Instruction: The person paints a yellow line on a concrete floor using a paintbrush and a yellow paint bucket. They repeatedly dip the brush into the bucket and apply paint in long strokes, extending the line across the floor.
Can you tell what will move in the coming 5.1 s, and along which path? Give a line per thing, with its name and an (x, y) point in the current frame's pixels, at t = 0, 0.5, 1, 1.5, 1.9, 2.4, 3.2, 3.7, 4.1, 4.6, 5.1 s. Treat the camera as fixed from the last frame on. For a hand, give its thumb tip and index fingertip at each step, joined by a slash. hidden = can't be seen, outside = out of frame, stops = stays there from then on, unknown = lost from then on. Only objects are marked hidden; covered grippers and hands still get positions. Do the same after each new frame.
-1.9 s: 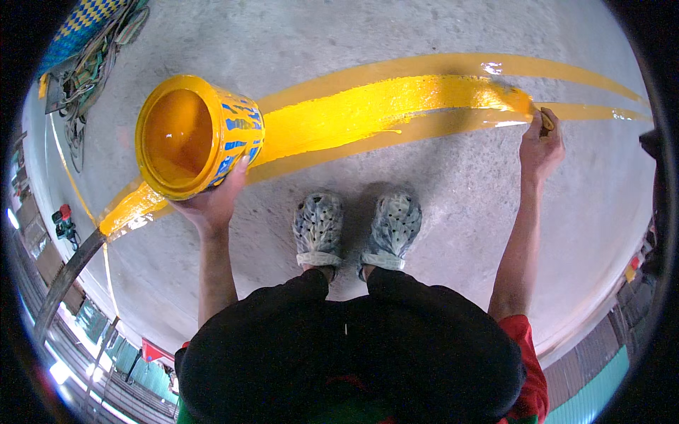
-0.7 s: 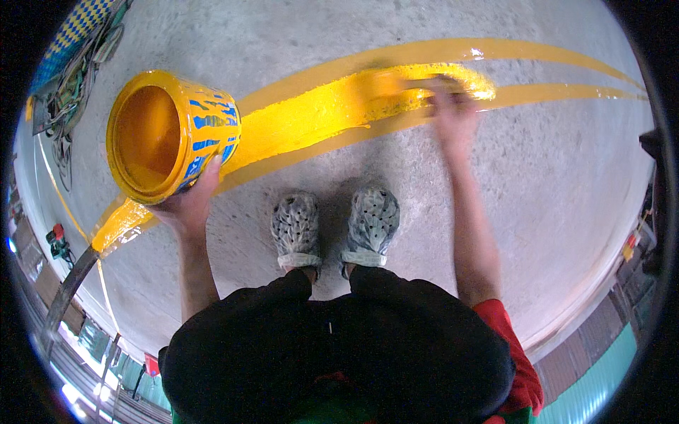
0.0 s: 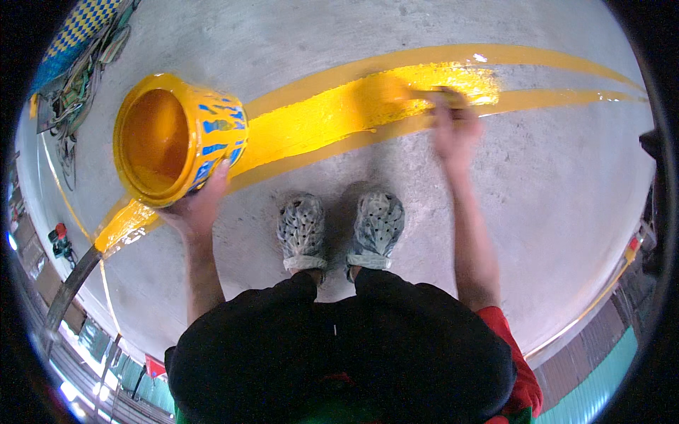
yellow paint bucket: (179, 139) (192, 133) (219, 127) (212, 126) (197, 135) (198, 134) (223, 124) (303, 91) (396, 82) (533, 56) (565, 82)
paintbrush with yellow handle: (417, 93) (333, 150) (390, 112) (513, 102) (394, 121) (346, 151) (383, 134) (616, 152) (460, 111) (621, 60) (616, 94)
left hand: (222, 160)/(155, 146) (232, 158)/(165, 138) (261, 154)/(186, 132) (256, 152)/(184, 125) (237, 161)/(174, 137) (232, 159)/(170, 140) (271, 160)/(186, 126) (337, 153)/(239, 58) (409, 147)/(328, 23) (530, 122)/outside (557, 127)/(554, 38)
right hand: (436, 107)/(439, 95) (359, 163)/(359, 143) (396, 139)/(394, 125) (511, 111)/(509, 105) (413, 141)/(414, 125) (368, 170)/(364, 156) (396, 150)/(401, 138) (649, 212)/(646, 178) (477, 144)/(471, 81) unknown

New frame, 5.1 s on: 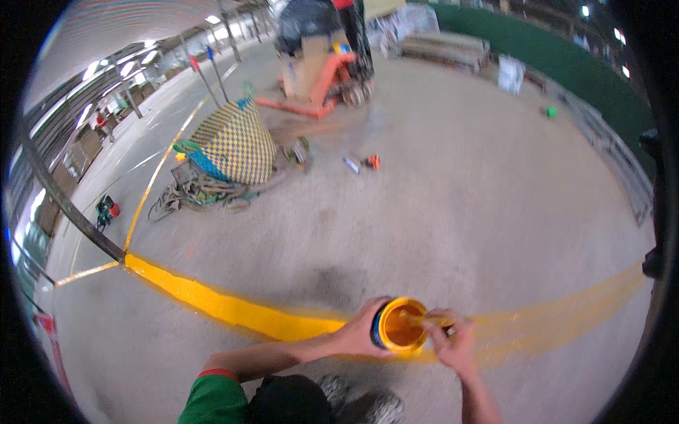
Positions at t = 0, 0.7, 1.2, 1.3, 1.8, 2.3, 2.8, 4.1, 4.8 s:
yellow paint bucket: (401, 325) (371, 336) (322, 319) (317, 317) (303, 307) stops
paintbrush with yellow handle: (426, 321) (433, 349) (467, 339) (429, 341) (477, 336) (415, 336) (362, 347) (380, 349) (394, 355)
left hand: (393, 352)/(393, 301) (363, 358)/(357, 316) (332, 343)/(308, 307) (326, 341)/(301, 305) (313, 329)/(292, 299) (310, 321)/(294, 296) stops
right hand: (427, 324)/(430, 316) (453, 349)/(453, 345) (462, 345)/(466, 339) (426, 354)/(427, 344) (473, 336)/(477, 331) (425, 342)/(428, 336) (375, 364)/(375, 349) (392, 365)/(393, 356) (405, 366)/(408, 357)

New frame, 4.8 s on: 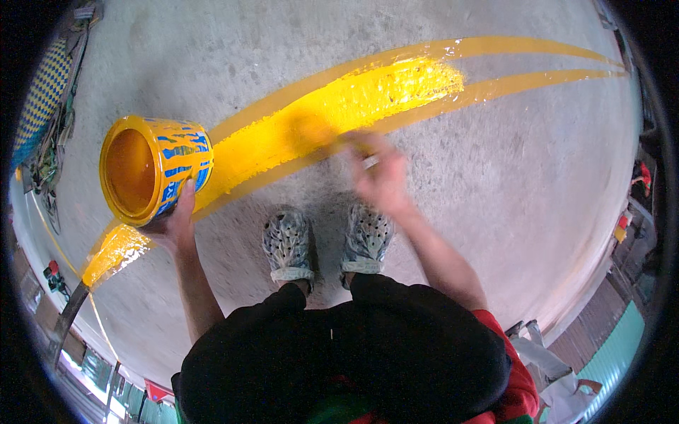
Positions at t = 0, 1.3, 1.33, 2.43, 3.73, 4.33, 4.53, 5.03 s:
yellow paint bucket: (155, 170) (126, 178) (124, 181) (181, 144) (453, 75) (368, 86) (341, 93) (301, 96)
paintbrush with yellow handle: (337, 143) (251, 160) (267, 142) (496, 82) (523, 59) (487, 77) (531, 72) (509, 68)
left hand: (178, 181)/(138, 173) (161, 188)/(105, 186) (161, 190)/(102, 190) (228, 183)/(140, 145) (444, 125)/(421, 24) (395, 121)/(342, 71) (379, 129)/(310, 88) (342, 132)/(260, 98)
right hand: (362, 154)/(361, 139) (273, 164)/(270, 151) (282, 151)/(279, 137) (516, 97)/(515, 91) (548, 59)/(538, 49) (507, 79)/(502, 77) (529, 79)/(531, 73) (518, 72)/(518, 66)

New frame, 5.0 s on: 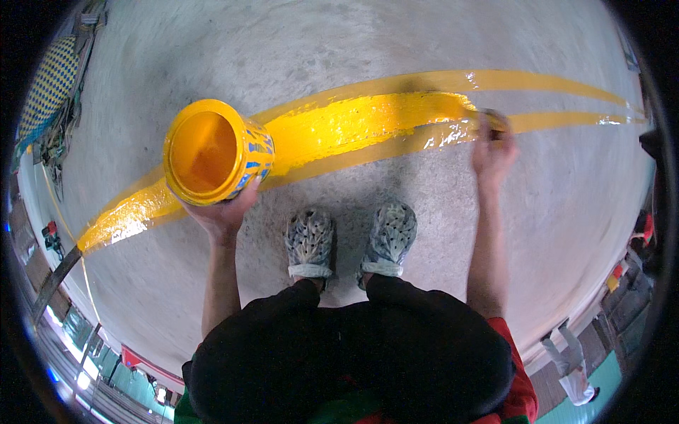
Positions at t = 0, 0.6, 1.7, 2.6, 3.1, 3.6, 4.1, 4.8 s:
yellow paint bucket: (217, 152) (198, 157) (189, 154) (179, 155) (189, 148) (178, 154) (182, 141) (156, 133)
paintbrush with yellow handle: (472, 112) (420, 128) (355, 160) (481, 120) (374, 159) (487, 112) (510, 121) (368, 178)
left hand: (252, 182)/(184, 156) (231, 177)/(179, 156) (212, 170)/(168, 152) (203, 168)/(163, 158) (218, 166)/(167, 151) (202, 168)/(156, 156) (205, 163)/(163, 144) (171, 153)/(142, 143)
right hand: (483, 117)/(486, 110) (434, 140)/(439, 127) (367, 185)/(366, 173) (493, 130)/(496, 121) (385, 170)/(387, 158) (477, 130)/(481, 112) (522, 124)/(523, 123) (384, 183)/(386, 170)

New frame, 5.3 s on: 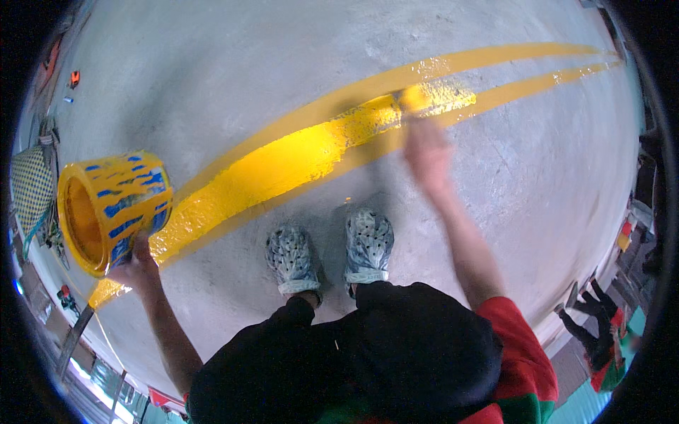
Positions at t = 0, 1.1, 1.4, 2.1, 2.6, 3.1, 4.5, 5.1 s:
yellow paint bucket: (115, 211) (184, 176) (269, 167) (281, 161) (213, 171) (194, 175) (181, 170) (179, 169)
paintbrush with yellow handle: (416, 108) (473, 102) (450, 117) (410, 125) (335, 156) (472, 95) (437, 124) (477, 109)
left hand: (127, 229)/(105, 222) (219, 206)/(157, 190) (295, 206)/(221, 150) (291, 190)/(244, 140) (249, 198)/(178, 178) (232, 202)/(163, 185) (219, 193)/(156, 179) (215, 192)/(151, 179)
right hand: (411, 137)/(408, 120) (484, 107)/(485, 98) (510, 143)/(512, 117) (440, 120)/(437, 117) (338, 190)/(335, 173) (475, 105)/(477, 93) (443, 144)/(445, 133) (486, 122)/(486, 120)

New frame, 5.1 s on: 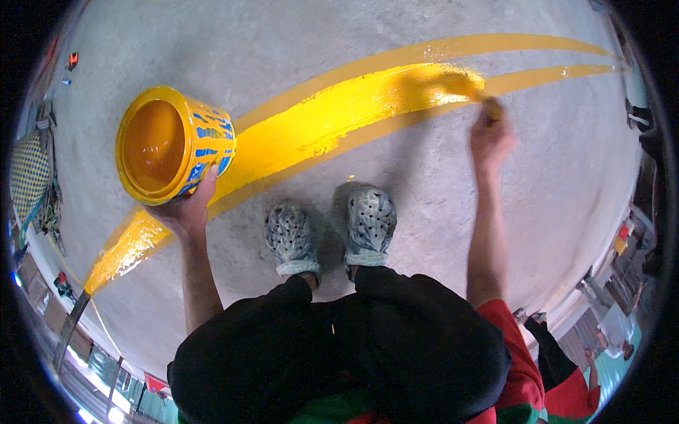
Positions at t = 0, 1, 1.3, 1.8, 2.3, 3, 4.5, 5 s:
yellow paint bucket: (175, 144) (177, 148) (177, 152) (219, 136) (368, 104) (431, 77) (345, 60) (344, 65)
paintbrush with yellow handle: (475, 94) (351, 137) (516, 76) (475, 91) (464, 106) (524, 73) (428, 102) (519, 77)
left hand: (210, 167)/(148, 155) (204, 170)/(149, 155) (206, 174)/(150, 162) (256, 179)/(173, 136) (367, 150)/(322, 54) (428, 121)/(402, 43) (379, 94)/(301, 57) (374, 93)/(309, 58)
right hand: (484, 108)/(484, 105) (363, 148)/(362, 138) (517, 81)/(519, 74) (480, 92)/(480, 87) (515, 128)/(516, 92) (551, 73)/(543, 66) (446, 116)/(444, 102) (515, 95)/(515, 79)

